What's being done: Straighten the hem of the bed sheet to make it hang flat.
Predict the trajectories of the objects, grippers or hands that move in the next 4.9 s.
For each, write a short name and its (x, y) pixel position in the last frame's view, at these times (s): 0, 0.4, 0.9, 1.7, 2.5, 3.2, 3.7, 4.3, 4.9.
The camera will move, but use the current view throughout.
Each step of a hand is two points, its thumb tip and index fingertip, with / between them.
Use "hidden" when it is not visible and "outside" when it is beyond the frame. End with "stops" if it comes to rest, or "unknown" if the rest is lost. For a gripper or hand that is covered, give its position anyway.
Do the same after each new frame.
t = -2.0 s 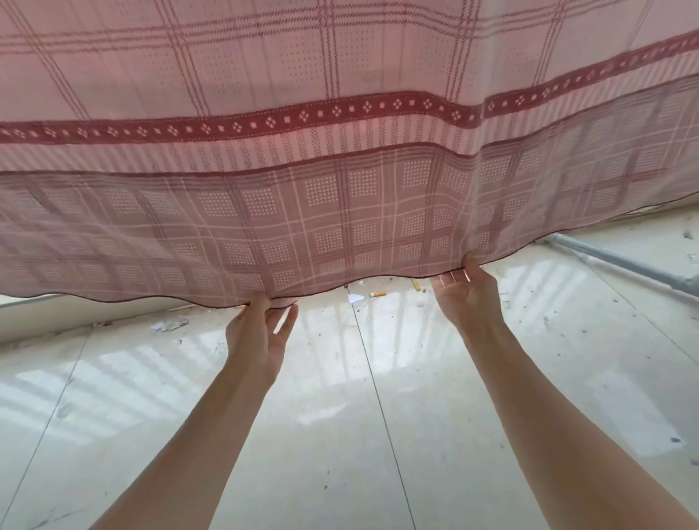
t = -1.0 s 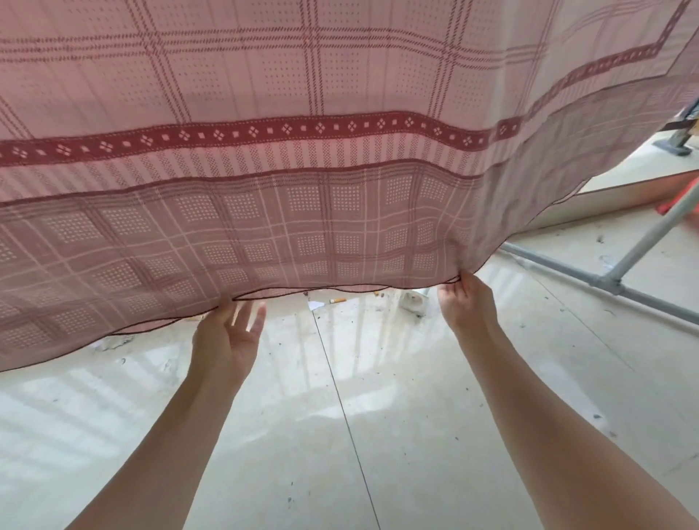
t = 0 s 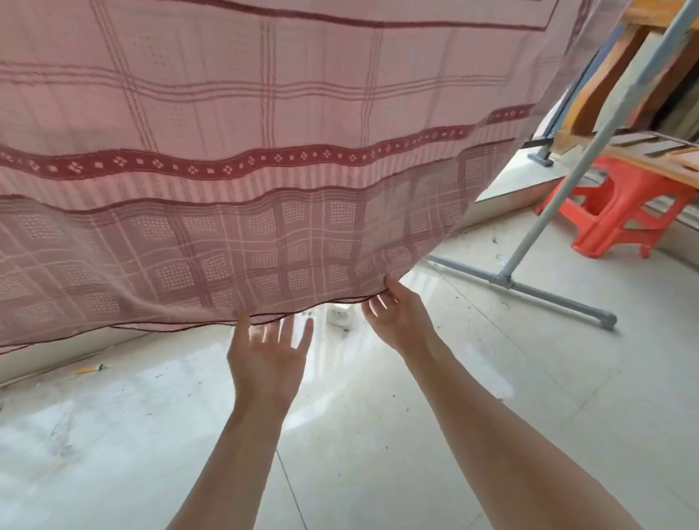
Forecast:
pink patterned bed sheet: (262, 153) (305, 145) (325, 131) (387, 152) (393, 146) (374, 154) (418, 152) outside outside
left hand: (258, 302)/(270, 299) (379, 276)/(382, 270) (350, 293)/(353, 285) (400, 272)/(403, 265) (455, 252)/(460, 253) (431, 261)/(444, 255) (440, 259)/(446, 255) (562, 220)/(524, 214) unknown
right hand: (377, 276)/(374, 272) (422, 239)/(411, 242) (483, 208)/(481, 205) (513, 234)/(516, 232) (554, 216)/(552, 215) (509, 206)/(499, 202) (546, 225)/(541, 223) (638, 188)/(629, 198) unknown

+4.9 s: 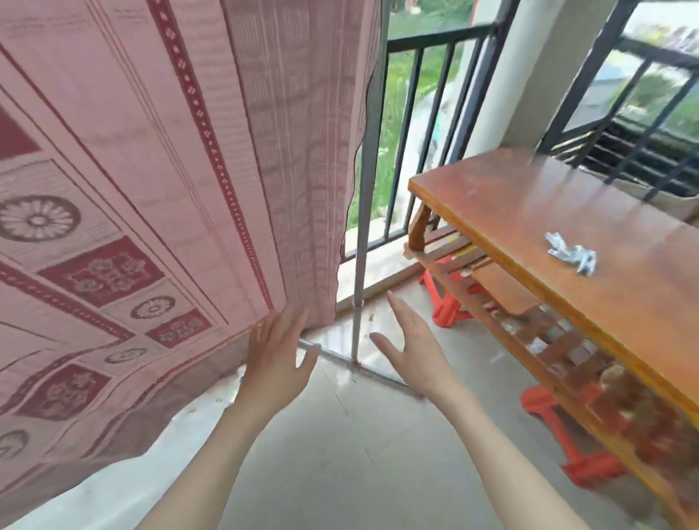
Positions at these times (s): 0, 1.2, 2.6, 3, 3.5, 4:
pink patterned bed sheet: (169, 213) (169, 213) (124, 194) (76, 224) (36, 237) (17, 247)
left hand: (318, 342)/(305, 309) (359, 214)/(341, 205) (373, 183)/(397, 178) (379, 182)/(396, 177) (380, 179)/(390, 179) (386, 170)/(394, 175)
right hand: (371, 331)/(388, 288) (389, 180)/(371, 177) (371, 130)/(397, 127) (372, 167)/(381, 174) (372, 186)/(379, 193) (382, 192)/(387, 199)

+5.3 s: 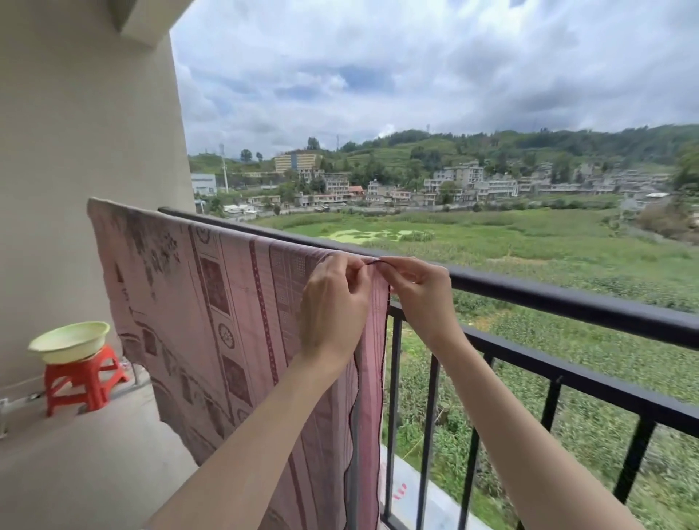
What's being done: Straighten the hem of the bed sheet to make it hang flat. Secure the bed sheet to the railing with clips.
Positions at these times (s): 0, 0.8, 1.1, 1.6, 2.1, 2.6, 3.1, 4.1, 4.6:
pink patterned bed sheet: (235, 339) outside outside outside outside outside outside (246, 311) (244, 311)
pale grey plastic clip: hidden hidden hidden hidden hidden outside outside (388, 417) (392, 419)
pale grey plastic clip: hidden hidden hidden hidden hidden outside outside (405, 435) (408, 435)
left hand: (366, 263)/(365, 269) (418, 372)/(427, 342) outside outside unknown
right hand: (378, 266)/(373, 259) (428, 374)/(436, 341) outside unknown

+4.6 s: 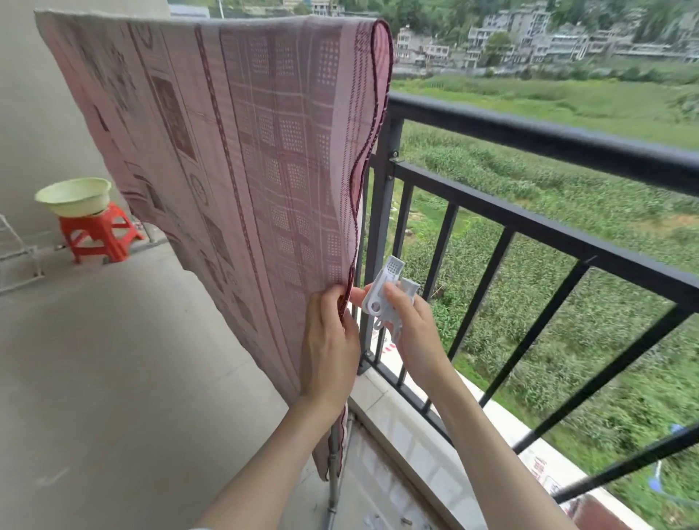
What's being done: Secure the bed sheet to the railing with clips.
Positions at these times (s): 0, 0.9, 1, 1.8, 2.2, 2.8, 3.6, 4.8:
pink patterned bed sheet: (229, 164) (230, 165) (227, 164) (228, 165) (233, 166) (244, 207) (241, 233) (233, 236)
pale grey plastic clip: (382, 285) (389, 303) (384, 304) (365, 293) (356, 291) (364, 294) stops
pale grey plastic clip: (400, 303) (422, 316) (415, 315) (395, 292) (384, 290) (385, 396) (369, 406) (353, 431)
left hand: (348, 308)/(346, 286) (351, 320)/(354, 291) (352, 321)/(357, 294) (347, 327)/(352, 310) (347, 323)/(355, 312) (343, 403)/(329, 386) (343, 395)/(338, 403) (339, 402)/(337, 412)
right hand: (381, 284)/(354, 290) (390, 317)/(401, 320) (384, 317)/(402, 320) (370, 298)/(397, 305) (362, 296)/(391, 302) (372, 402)/(368, 388) (350, 419)/(340, 404) (355, 448)/(349, 444)

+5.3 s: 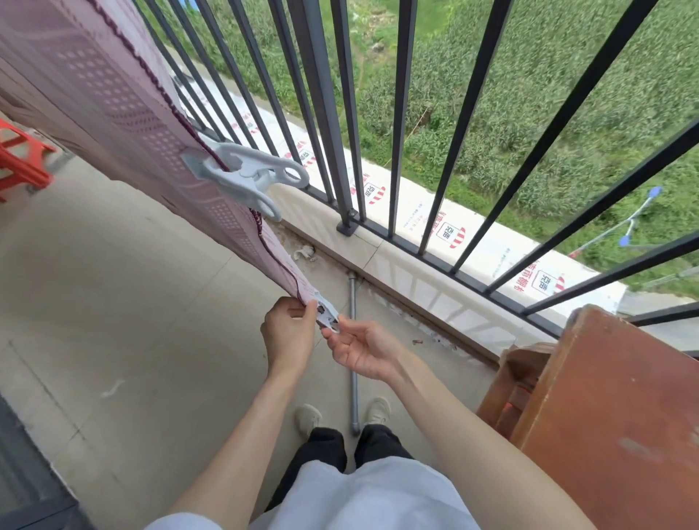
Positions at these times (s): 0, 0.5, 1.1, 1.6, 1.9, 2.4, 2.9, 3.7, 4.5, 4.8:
pink patterned bed sheet: (115, 115) (314, 314) stops
pale grey plastic clip: hidden hidden outside outside outside (13, 360) outside outside outside outside
pale grey plastic clip: hidden hidden outside outside outside (116, 363) outside outside outside outside
left hand: (310, 300)/(309, 309) (352, 393)/(355, 373) outside outside outside (36, 352)/(9, 353) outside outside outside outside
right hand: (333, 321)/(328, 324) (380, 369)/(392, 355) outside outside outside (103, 370)/(122, 347) outside outside outside outside

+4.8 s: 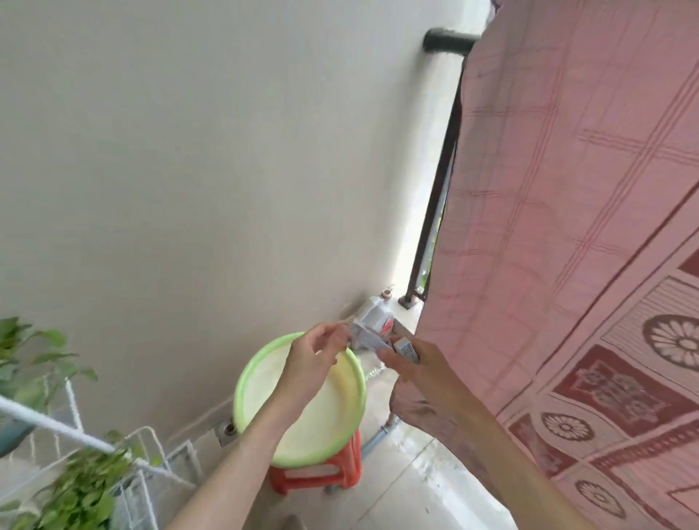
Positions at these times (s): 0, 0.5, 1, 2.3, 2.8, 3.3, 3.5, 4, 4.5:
pink patterned bed sheet: (568, 262) (568, 262) (607, 199) (565, 209) (550, 218) (544, 304) (526, 308) (531, 310) (528, 302)
pale grey plastic clip: (368, 338) (428, 276) (432, 270) (422, 231) (427, 226) stops
pale grey plastic clip: (405, 350) (452, 285) (452, 277) (386, 252) (386, 266) (418, 336) (422, 336) (434, 349) (431, 352)
left hand: (346, 328)/(354, 325) (459, 214)/(454, 184) (459, 225)/(477, 210) (439, 203)/(434, 204) (427, 207)/(427, 206) (418, 305)/(437, 291) (421, 311)/(437, 303) (437, 302)/(436, 306) (448, 254)/(452, 246)
right hand: (376, 351)/(377, 351) (431, 280)/(446, 272) (434, 274)/(446, 262) (406, 230)/(397, 233) (404, 241)/(398, 246) (408, 319)/(423, 333) (422, 330)/(421, 335) (431, 341)/(431, 344) (428, 345)/(429, 348)

